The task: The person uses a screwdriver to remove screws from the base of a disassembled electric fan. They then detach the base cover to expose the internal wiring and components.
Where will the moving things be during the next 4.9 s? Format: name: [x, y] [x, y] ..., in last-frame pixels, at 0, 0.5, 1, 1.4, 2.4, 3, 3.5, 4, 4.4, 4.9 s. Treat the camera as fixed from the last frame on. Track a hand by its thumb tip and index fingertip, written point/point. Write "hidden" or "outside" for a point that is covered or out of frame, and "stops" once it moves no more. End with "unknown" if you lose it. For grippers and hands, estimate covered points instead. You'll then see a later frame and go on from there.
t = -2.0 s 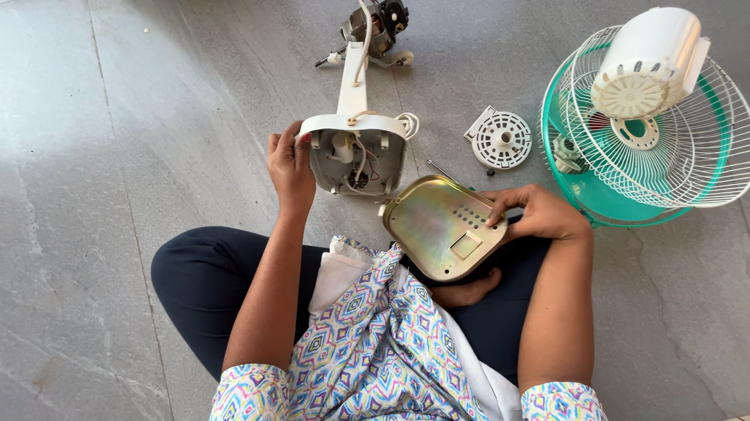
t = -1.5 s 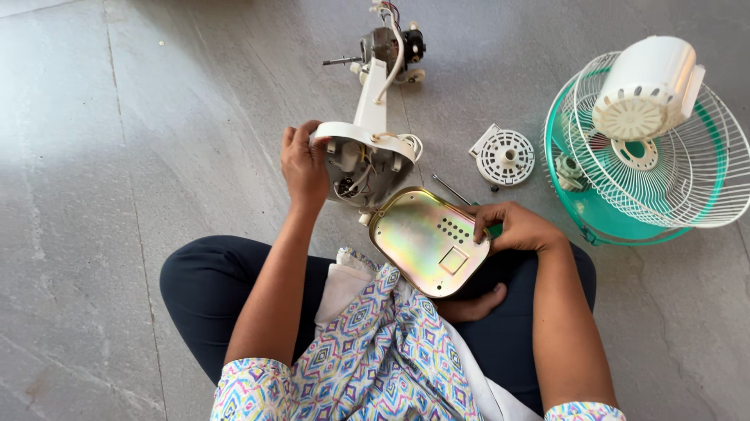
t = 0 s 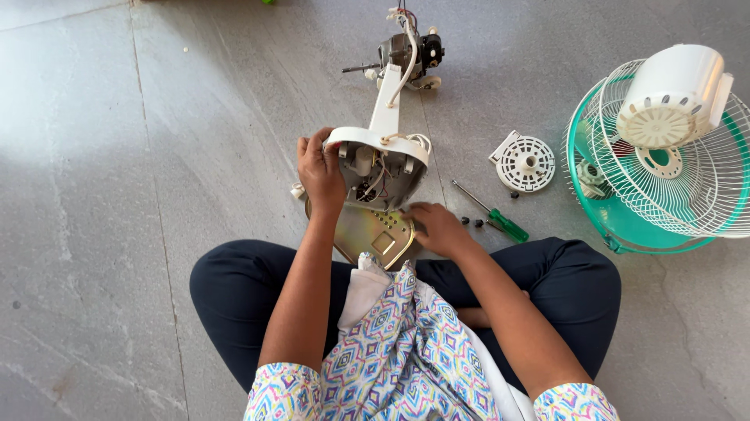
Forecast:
white fan base with motor: [376, 166] [389, 170] [392, 163] [392, 163] [406, 171] [411, 150] [407, 134] [360, 136] [350, 139] [366, 143]
brass-colored metal cover plate: [369, 232] [384, 233] [384, 233] [384, 233] [384, 233] [384, 233] [353, 210] [207, 134] [203, 122] [264, 99]
left hand: [333, 138]/[332, 131] [352, 149]/[349, 134] [357, 169]/[344, 161] [426, 218]/[426, 207] [339, 188]/[344, 189] [337, 180]/[334, 166] [326, 159]/[322, 141] [332, 171]/[285, 126] [280, 148]/[311, 131] [335, 168]/[337, 155]
right hand: [417, 236]/[404, 216] [421, 197]/[426, 169] [433, 192]/[448, 175] [431, 213]/[429, 220] [471, 181]/[471, 152] [489, 156]/[476, 143] [503, 149]/[484, 148] [490, 165]/[475, 159] [472, 185]/[467, 162] [475, 196]/[465, 166]

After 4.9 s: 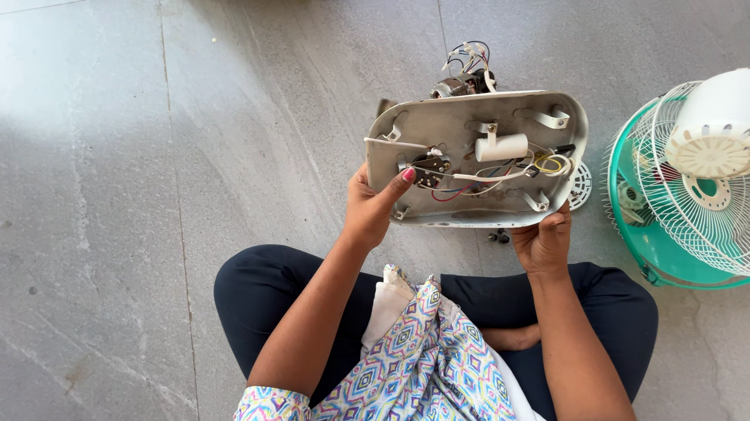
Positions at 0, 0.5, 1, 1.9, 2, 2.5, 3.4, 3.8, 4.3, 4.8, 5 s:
white fan base with motor: [476, 160] [483, 149] [486, 147] [493, 140] [504, 143] [504, 141] [501, 153] [498, 162] [491, 172] [499, 175] [500, 169]
brass-colored metal cover plate: [386, 108] [381, 161] [393, 161] [408, 152] [419, 147] [418, 141] [403, 138] [390, 148] [376, 166] [388, 164] [394, 160]
green-handled screwdriver: [531, 228] [531, 228] [531, 228] [531, 228] [531, 228] [531, 228] [531, 228] [532, 235] [554, 221] [687, 201] [732, 255]
right hand: [555, 216]/[541, 182] [552, 211]/[538, 178] [550, 209]/[541, 177] [550, 202]/[555, 178] [535, 209]/[573, 178] [527, 200]/[580, 181] [592, 184]/[599, 185] [538, 254]/[553, 237] [545, 230]/[561, 218] [730, 235]/[744, 226] outside

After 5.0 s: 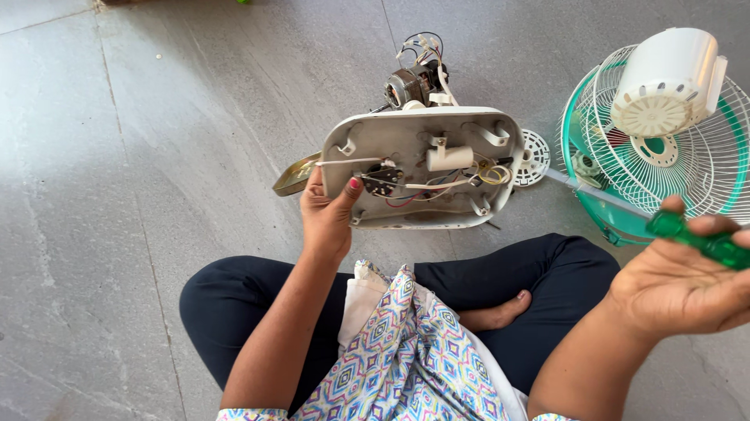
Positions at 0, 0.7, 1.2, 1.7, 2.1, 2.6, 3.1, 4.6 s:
white fan base with motor: [422, 167] [409, 156] [405, 153] [407, 155] [407, 155] [407, 155] [408, 156] [413, 159]
green-handled screwdriver: [659, 222] [575, 174] [573, 161] [562, 162] [559, 170] [575, 197] [559, 192] [558, 186]
left hand: [358, 181]/[344, 154] [349, 167]/[333, 142] [347, 165]/[330, 143] [346, 167]/[329, 145] [345, 166]/[327, 144] [345, 166]/[329, 145] stops
right hand: outside/[740, 239] [628, 255]/[638, 232] [638, 240]/[628, 220] [606, 247]/[605, 210] [589, 241]/[592, 225] [618, 266]/[623, 247] [586, 263]/[599, 241] [577, 255]/[590, 236]

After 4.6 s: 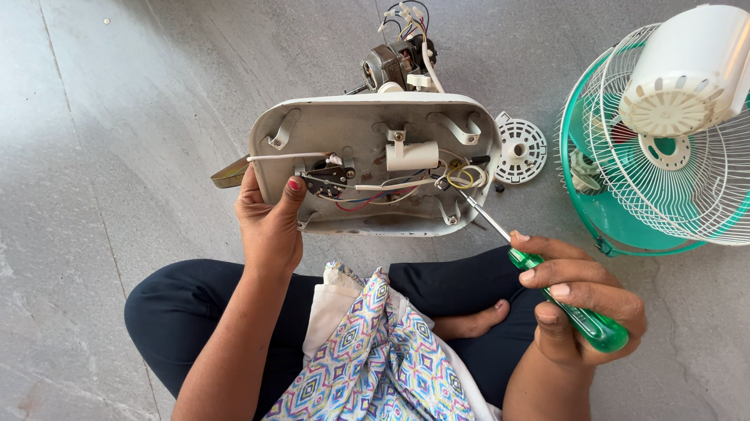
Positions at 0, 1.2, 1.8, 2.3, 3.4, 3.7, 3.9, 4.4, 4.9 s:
white fan base with motor: [375, 166] [382, 173] [386, 175] [380, 182] [376, 196] [377, 197] [377, 197] [366, 189] [328, 133]
brass-colored metal cover plate: [230, 174] [232, 179] [235, 180] [228, 183] [236, 183] [236, 184] [236, 184] [217, 187] [167, 200]
green-handled screwdriver: [519, 255] [453, 263] [451, 268] [394, 298] [318, 329] [322, 329] [323, 330] [327, 337] [342, 334]
left hand: [294, 181]/[282, 150] [301, 188]/[286, 155] [306, 193]/[290, 156] [304, 200]/[290, 167] [313, 205]/[301, 168] [313, 206]/[302, 169] [313, 207]/[300, 168] [295, 197]/[277, 155] [229, 156]/[223, 131]
right hand: [549, 311]/[568, 286] [486, 329]/[495, 298] [487, 336]/[495, 302] [422, 369]/[436, 339] [313, 401]/[330, 386] [316, 399]/[332, 387] [317, 402]/[334, 387] [333, 412]/[356, 393] [369, 407]/[387, 373]

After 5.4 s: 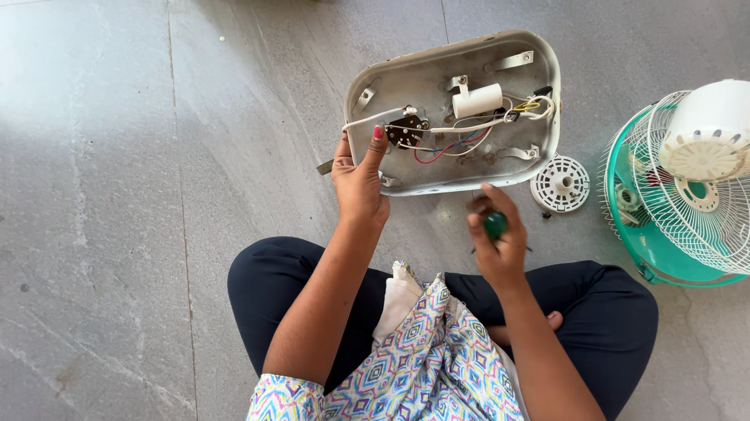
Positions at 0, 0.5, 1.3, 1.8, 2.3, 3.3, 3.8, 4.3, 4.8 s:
brass-colored metal cover plate: [326, 167] [332, 157] [344, 172] [342, 166] [341, 164] [338, 165] [335, 167] stops
green-handled screwdriver: [492, 226] [494, 202] [518, 235] [473, 239] [454, 233] [468, 233] [476, 231] [483, 228] [501, 215]
left hand: [380, 133]/[369, 119] [359, 129]/[374, 116] [358, 135]/[379, 122] [360, 140]/[381, 128] [360, 141]/[382, 130] [357, 140]/[379, 127] [355, 140]/[376, 129] stops
right hand: [471, 219]/[486, 190] [470, 196]/[481, 179] [519, 228]/[532, 205] [483, 304]/[509, 263] [450, 296]/[478, 265] [459, 292]/[488, 265] [465, 288]/[494, 264] [469, 285]/[498, 259] [478, 274]/[508, 251]

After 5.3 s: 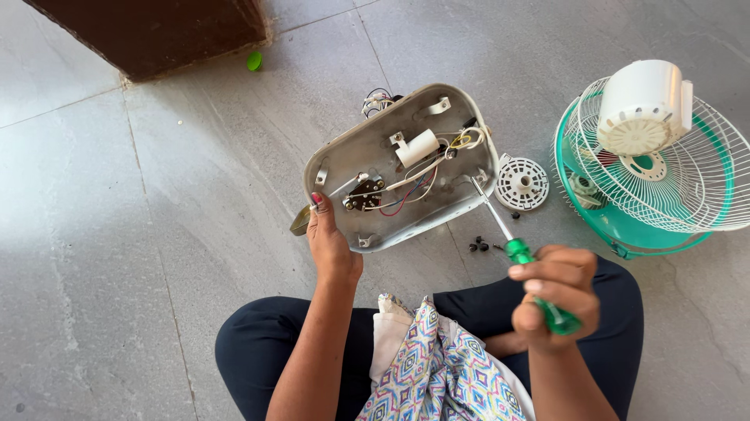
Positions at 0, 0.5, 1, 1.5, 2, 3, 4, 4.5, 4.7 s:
white fan base with motor: [401, 168] [404, 176] [411, 190] [428, 214] [445, 228] [442, 239] [425, 246] [429, 250] [432, 250]
brass-colored metal cover plate: [300, 221] [292, 210] [302, 206] [338, 215] stops
green-handled screwdriver: [516, 248] [588, 240] [520, 210] [534, 220] [540, 223] [576, 204] [509, 214] [521, 229] [527, 236]
left hand: [317, 200]/[333, 186] [321, 199]/[333, 188] [328, 206]/[340, 198] [346, 229]/[359, 216] [374, 238]/[382, 237] [387, 246]/[387, 245] [357, 261]/[351, 258] [409, 227]/[393, 218] [412, 236]/[398, 227]
right hand: [518, 318]/[535, 284] [559, 229]/[568, 219] [494, 207]/[497, 181] [505, 211]/[504, 205] [515, 199]/[506, 212] [552, 176]/[546, 178] [504, 219]/[515, 209] [482, 204]/[491, 188] [453, 199]/[464, 179]

